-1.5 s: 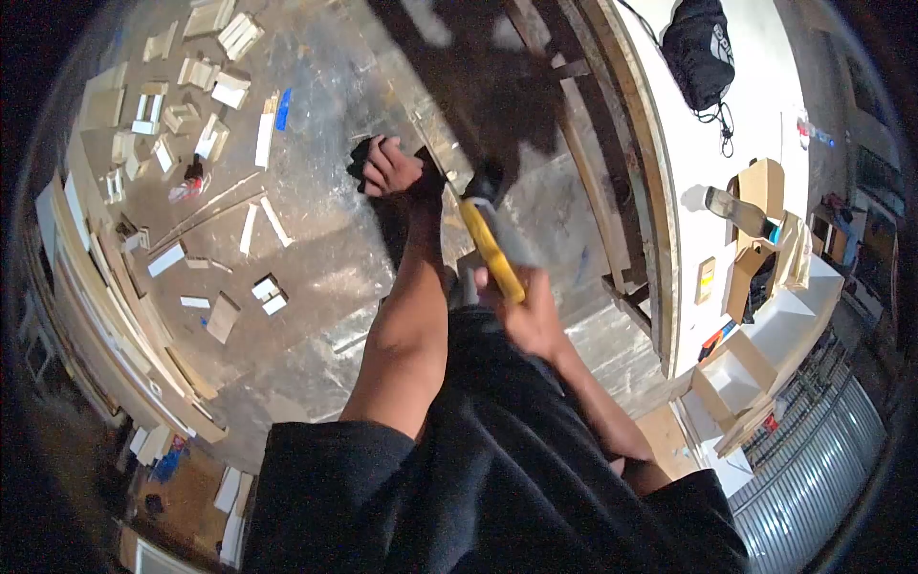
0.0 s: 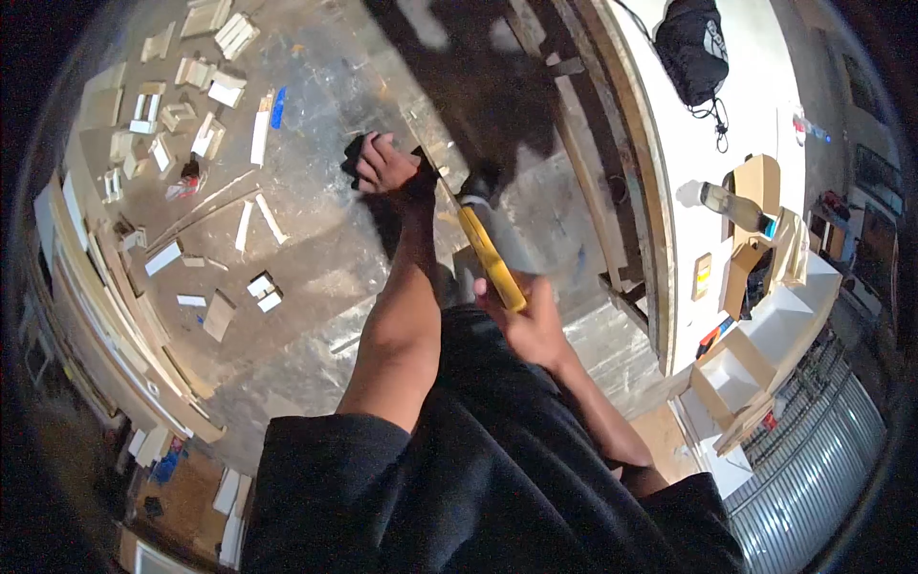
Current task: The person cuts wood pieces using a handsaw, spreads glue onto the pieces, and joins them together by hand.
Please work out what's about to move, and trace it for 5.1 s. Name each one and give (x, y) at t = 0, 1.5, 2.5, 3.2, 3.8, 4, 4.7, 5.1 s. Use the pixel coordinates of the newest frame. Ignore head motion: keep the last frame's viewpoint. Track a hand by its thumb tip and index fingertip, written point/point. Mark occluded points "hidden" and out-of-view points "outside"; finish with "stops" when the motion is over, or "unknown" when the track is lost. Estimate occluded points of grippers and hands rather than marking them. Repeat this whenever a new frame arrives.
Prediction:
handsaw with yellow handle: (475, 232) (446, 151) (440, 177) (456, 208) (461, 219) (465, 228) (477, 240) (480, 247)
right hand: (477, 287)/(488, 300) (443, 167)/(446, 179) (445, 224)/(459, 242) (466, 255)/(473, 273) (474, 272)/(489, 294) (478, 289)/(487, 304) (487, 307)/(499, 324) (485, 313)/(495, 327)

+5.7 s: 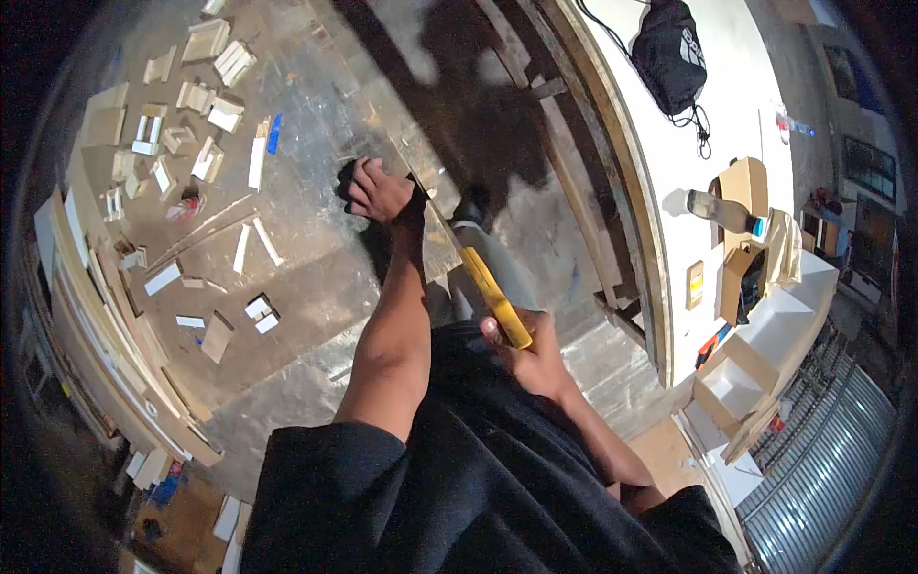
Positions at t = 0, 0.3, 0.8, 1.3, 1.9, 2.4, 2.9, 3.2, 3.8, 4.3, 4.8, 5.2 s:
handsaw with yellow handle: (472, 260) (464, 249) (454, 242) (458, 248) (465, 254) (461, 251) (507, 196) (446, 168) (452, 188) (447, 189) (409, 236) (378, 263)
short rectangular wood block: hidden hidden hidden hidden hidden hidden hidden hidden hidden (363, 235) (350, 246) (340, 255)
left hand: (392, 175)/(378, 156) (391, 178)/(378, 160) (389, 180)/(377, 163) (393, 183)/(379, 165) (395, 180)/(379, 161) (389, 179)/(378, 162) (394, 176)/(379, 160) (392, 177)/(377, 160) (392, 174)/(378, 158) (331, 216)/(324, 206) (362, 274)/(379, 267) (333, 259)/(326, 245)
right hand: (478, 318)/(492, 337) (471, 307)/(485, 325) (458, 299)/(475, 318) (468, 306)/(483, 324) (471, 319)/(483, 326) (468, 309)/(483, 326) (504, 266)/(518, 287) (433, 187)/(441, 195) (464, 191)/(466, 205) (459, 243)/(456, 230) (421, 299)/(417, 283) (370, 320)/(380, 308)

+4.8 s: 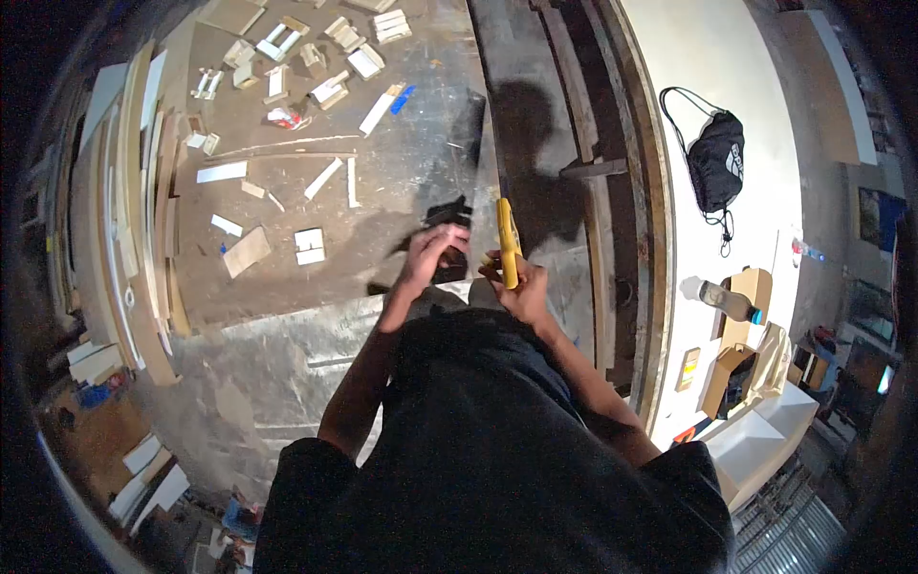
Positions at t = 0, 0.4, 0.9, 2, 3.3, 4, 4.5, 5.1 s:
handsaw with yellow handle: (505, 215) (473, 227) (402, 205) (426, 199) stops
short rectangular wood block: (434, 214) (423, 217) (295, 273) (226, 279) (201, 246) (221, 194) hidden hidden
left hand: (451, 231)/(463, 235) (415, 218)/(414, 204) (289, 275)/(297, 270) (217, 285)/(226, 267) (203, 254)/(204, 243) (220, 195)/(221, 187) (261, 146)/(258, 140) (269, 157)/(267, 142)
right hand: (492, 272)/(493, 257) (435, 277)/(448, 270) (380, 264)/(379, 260) (397, 268)/(403, 257) (288, 115)/(300, 104) (277, 105)/(285, 103) (284, 101)/(293, 105) (277, 92)/(283, 106)

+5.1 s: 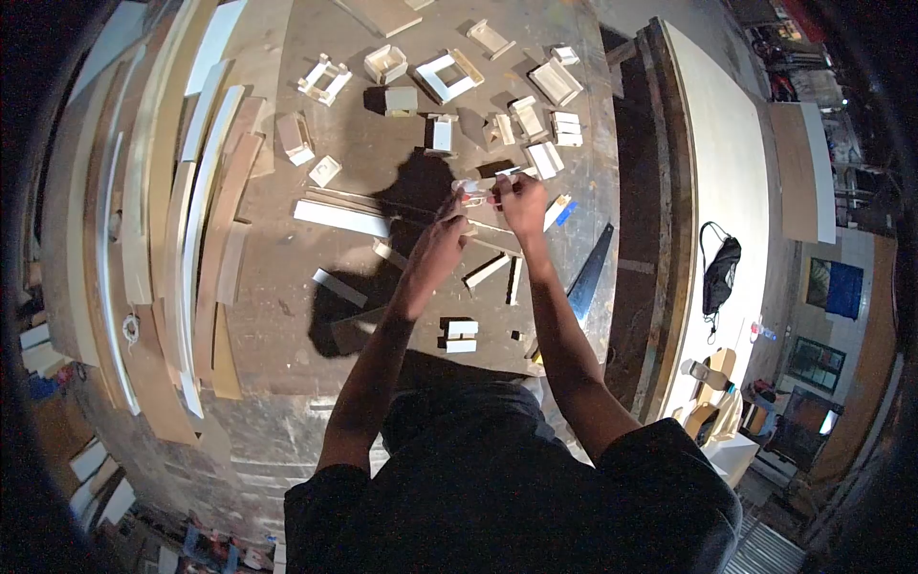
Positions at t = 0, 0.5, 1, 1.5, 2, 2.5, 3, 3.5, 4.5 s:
short rectangular wood block: hidden (441, 270) (474, 390) (534, 453) (540, 461) (554, 474) (565, 486) (573, 487) (558, 494)
flat glue-coated spreading stick: (485, 185) (537, 247) (577, 418) (612, 448) (648, 436) (617, 479) (601, 490) (619, 487) (606, 478)
left hand: (462, 242)/(463, 223) (442, 277)/(443, 255) (474, 405)/(466, 360) (532, 468)/(535, 421) (536, 472)/(535, 443) (553, 490)/(549, 449) (564, 504)/(558, 466) (572, 504)/(565, 466) (556, 503)/(546, 484)
right hand: (501, 175)/(498, 193) (565, 246)/(559, 248) (613, 424)/(616, 422) (623, 461)/(637, 456) (662, 450)/(661, 432) (638, 487)/(645, 487) (630, 498)/(633, 500) (640, 500)/(642, 497) (623, 495)/(630, 491)

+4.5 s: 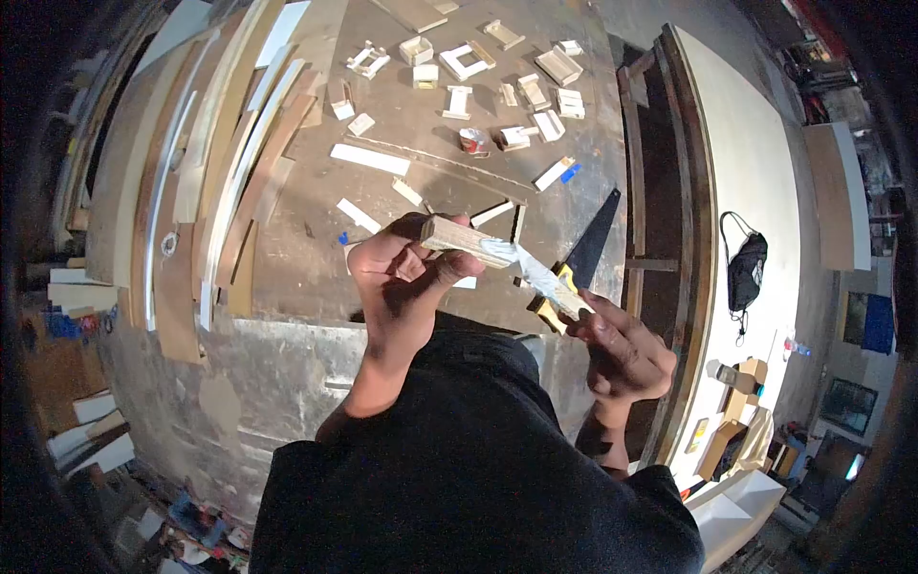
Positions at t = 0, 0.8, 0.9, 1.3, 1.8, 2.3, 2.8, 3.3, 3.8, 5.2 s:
short rectangular wood block: (469, 243) (470, 251) (468, 254) (464, 254) (461, 248) (464, 254) (460, 262) (461, 262) (456, 263) (437, 218)
flat glue-coated spreading stick: (549, 281) (560, 263) (533, 269) (522, 271) (544, 252) (529, 256) (517, 275) (526, 268) (527, 250) (492, 233)
left hand: (469, 260)/(452, 218) (479, 268)/(448, 243) (479, 266)/(449, 246) (475, 260)/(452, 238) (472, 264)/(440, 238) (465, 266)/(437, 249) (469, 271)/(441, 256) (461, 269)/(446, 243) (457, 270)/(439, 255) (428, 226)/(425, 212)
right hand: (584, 332)/(587, 311) (572, 308)/(588, 298) (558, 323)/(571, 305) (556, 321)/(567, 303) (567, 312)/(576, 283) (559, 315)/(559, 283) (552, 332)/(554, 297) (557, 331)/(565, 298) (559, 297)/(565, 273) (535, 270)/(536, 255)

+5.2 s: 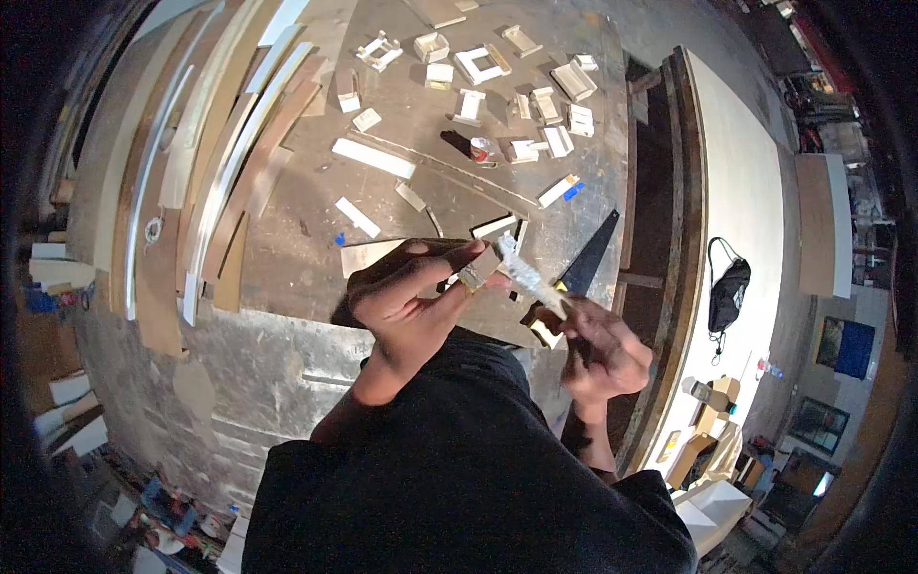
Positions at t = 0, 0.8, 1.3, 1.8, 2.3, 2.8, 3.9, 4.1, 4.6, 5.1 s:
short rectangular wood block: (483, 264) (491, 253) (502, 277) (513, 310) (518, 316) (484, 306) (447, 241) (451, 243) (482, 263) (462, 249)
flat glue-coated spreading stick: (534, 281) (546, 268) (555, 273) (557, 316) (585, 327) (537, 305) (504, 283) (517, 294) (519, 288) (528, 299)
left hand: (471, 270)/(473, 258) (483, 257)/(477, 245) (488, 280)/(491, 277) (504, 312)/(501, 299) (510, 325)/(508, 308) (471, 308)/(480, 299) (432, 251)/(450, 223) (422, 253)/(449, 227) (454, 260)/(475, 262) (436, 244)/(459, 242)
right hand: (570, 320)/(578, 312) (572, 311)/(579, 301) (577, 324)/(587, 304) (582, 361)/(598, 341) (606, 364)/(616, 353) (565, 352)/(575, 330) (552, 309)/(557, 292) (555, 307)/(562, 300) (577, 305)/(577, 300) (574, 297)/(576, 294)

